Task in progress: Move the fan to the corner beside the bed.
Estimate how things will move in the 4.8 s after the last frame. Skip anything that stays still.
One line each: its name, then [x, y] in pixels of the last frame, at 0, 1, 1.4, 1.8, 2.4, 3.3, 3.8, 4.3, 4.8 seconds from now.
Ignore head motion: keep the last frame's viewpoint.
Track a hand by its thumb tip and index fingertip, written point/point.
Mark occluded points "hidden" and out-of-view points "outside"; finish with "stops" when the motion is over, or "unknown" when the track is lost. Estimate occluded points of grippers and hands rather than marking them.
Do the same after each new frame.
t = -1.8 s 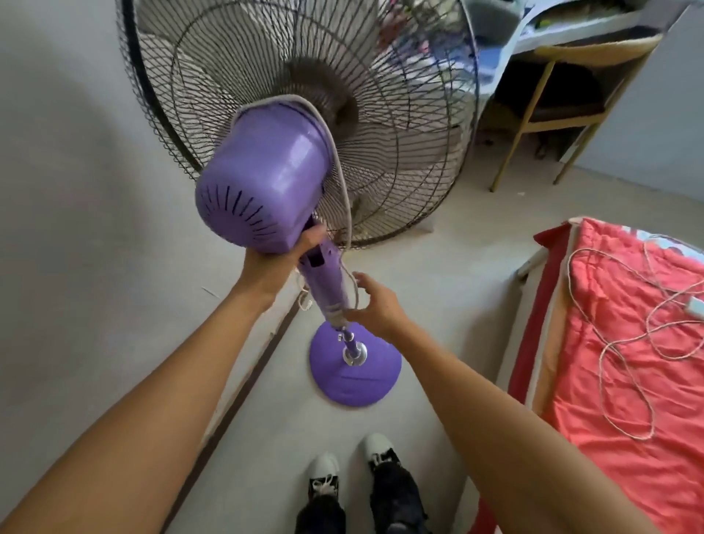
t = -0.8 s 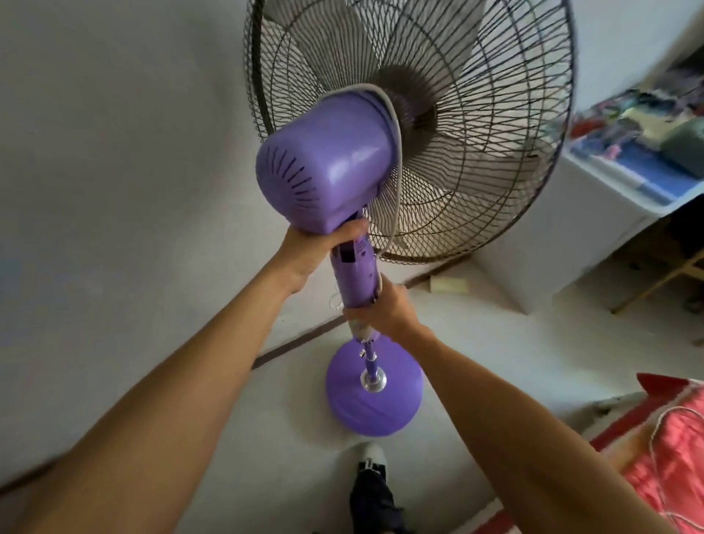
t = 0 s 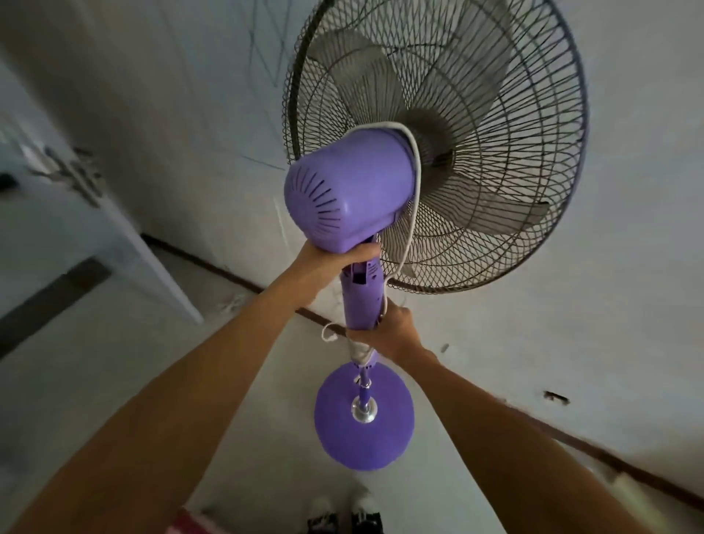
purple pedestal fan: [360, 231] outside outside outside hidden hidden hidden hidden hidden
white power cord with plug: [416, 204] outside outside outside hidden hidden hidden hidden hidden
left hand: [380, 249]/[371, 222] outside outside outside unknown
right hand: [349, 333]/[369, 310] outside outside outside outside unknown

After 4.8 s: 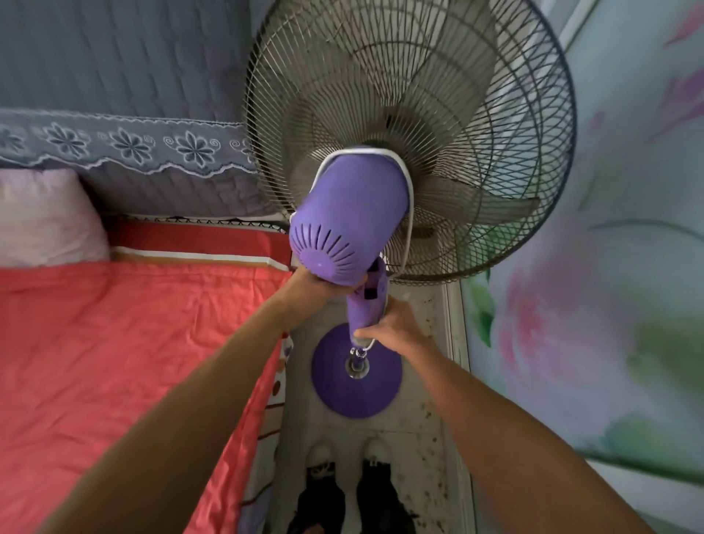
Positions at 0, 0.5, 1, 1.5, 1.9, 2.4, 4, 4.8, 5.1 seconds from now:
purple pedestal fan: [361, 253] [363, 242] [355, 243] [353, 260] [357, 255] [347, 264] [344, 265] [333, 276] [340, 274]
white power cord with plug: [410, 220] [410, 219] [397, 217] [303, 359] [307, 348] [278, 350] [286, 389] [248, 406] [277, 406]
left hand: [345, 288]/[348, 272] [334, 215]/[313, 168] [337, 227]/[312, 185] [328, 281]/[318, 238] [338, 314]/[370, 206] [340, 327]/[354, 226] [360, 339]/[335, 231] [279, 327]/[297, 241] [308, 332]/[300, 236]
right hand: [355, 340]/[367, 318] [351, 318]/[376, 292] [329, 299]/[357, 276] [367, 321]/[371, 287] [357, 314]/[375, 276] [342, 293]/[352, 272] [340, 313]/[350, 278] [311, 333]/[359, 263] [344, 302]/[367, 228]

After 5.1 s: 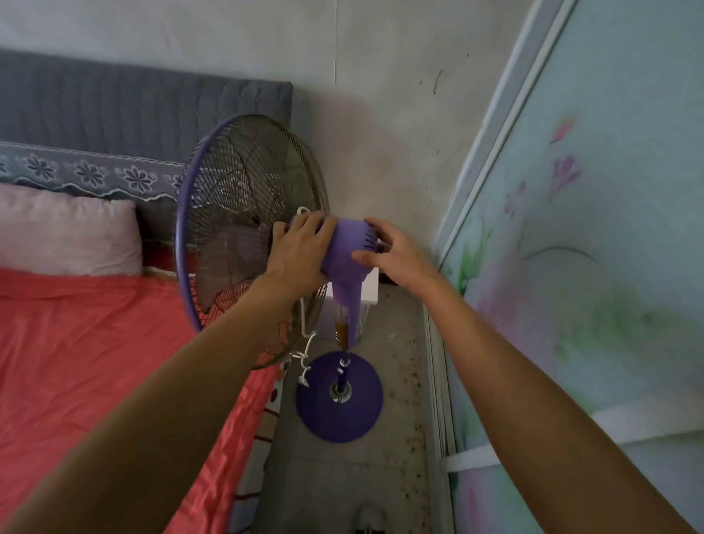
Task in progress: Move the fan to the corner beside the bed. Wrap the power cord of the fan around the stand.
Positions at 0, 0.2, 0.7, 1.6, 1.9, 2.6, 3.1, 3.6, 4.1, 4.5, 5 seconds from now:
white power cord with plug: [304, 328] [293, 328] [303, 332] [310, 307] [360, 301] [390, 346] [374, 380] [371, 387] [370, 390] [367, 392] [359, 393]
left hand: [327, 281]/[328, 221] [315, 279]/[328, 224] [325, 286]/[327, 226] [342, 224]/[353, 206] [401, 239]/[412, 236] [368, 327]/[377, 320] [350, 356]/[359, 361] [357, 351]/[362, 351] [370, 363]/[373, 375] [376, 389]/[378, 395] [383, 386]/[370, 396]
right hand: [352, 255]/[367, 220] [343, 265]/[365, 233] [353, 258]/[368, 222] [414, 281]/[401, 265] [427, 284]/[426, 253] [425, 374]/[422, 384] [393, 388]/[384, 393] [378, 391]/[375, 411] [366, 412]/[366, 432] [365, 433]/[368, 442] [407, 396]/[408, 396]

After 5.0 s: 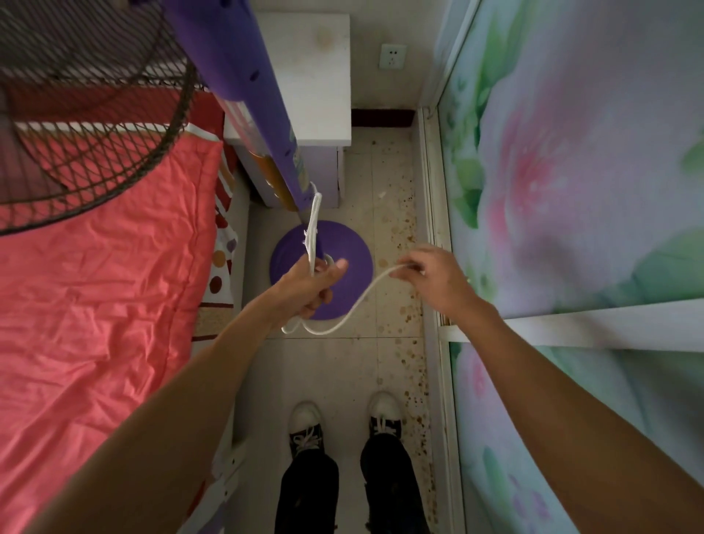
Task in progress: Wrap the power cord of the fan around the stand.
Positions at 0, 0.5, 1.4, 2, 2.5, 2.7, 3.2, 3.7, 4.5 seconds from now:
white power cord with plug: [313, 275] [311, 250] [299, 262] [314, 265] [307, 266] [306, 267] [326, 273] [344, 260] [381, 212]
left hand: [349, 262]/[332, 278] [321, 262]/[330, 282] [302, 254]/[318, 266] [316, 246]/[330, 257] [312, 249]/[319, 256] [310, 243]/[326, 254] [330, 246]/[345, 268] [349, 271]/[308, 196] [364, 211]/[356, 212]
right hand: [391, 273]/[394, 271] [358, 197]/[359, 194] [373, 247]/[392, 210] [370, 294]/[368, 276] [334, 343]/[342, 342] [334, 347]/[333, 346] [338, 276]/[328, 315] [355, 290]/[362, 310] [395, 250]/[402, 249]

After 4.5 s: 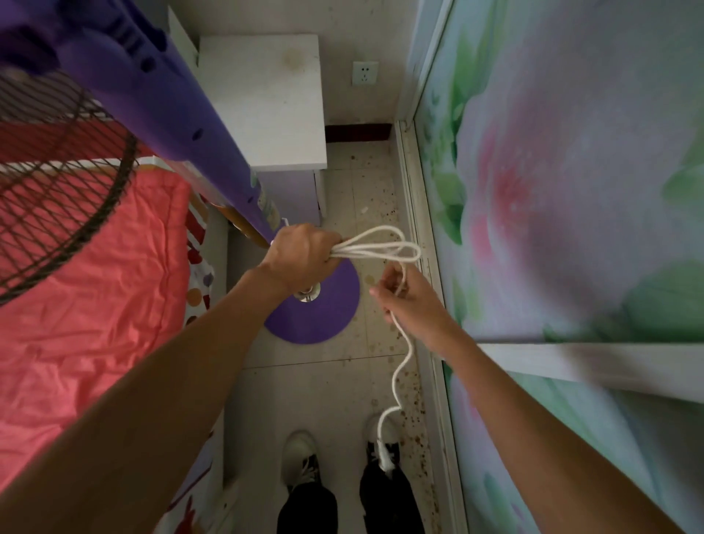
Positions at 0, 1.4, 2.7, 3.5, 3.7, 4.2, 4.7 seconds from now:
white power cord with plug: [357, 249] [340, 289] [349, 289] [348, 283] [348, 262] [332, 295] [321, 300]
left hand: [340, 249]/[331, 248] [315, 281]/[318, 283] [321, 283]/[322, 288] [328, 279]/[321, 282] [326, 272]/[324, 274] [306, 287]/[308, 288] [280, 287]/[270, 253]
right hand: [374, 289]/[381, 287] [343, 278]/[346, 281] [343, 273]/[349, 278] [354, 256]/[355, 264] [339, 277]/[338, 295] [343, 306]/[350, 293] [339, 325]/[330, 301]

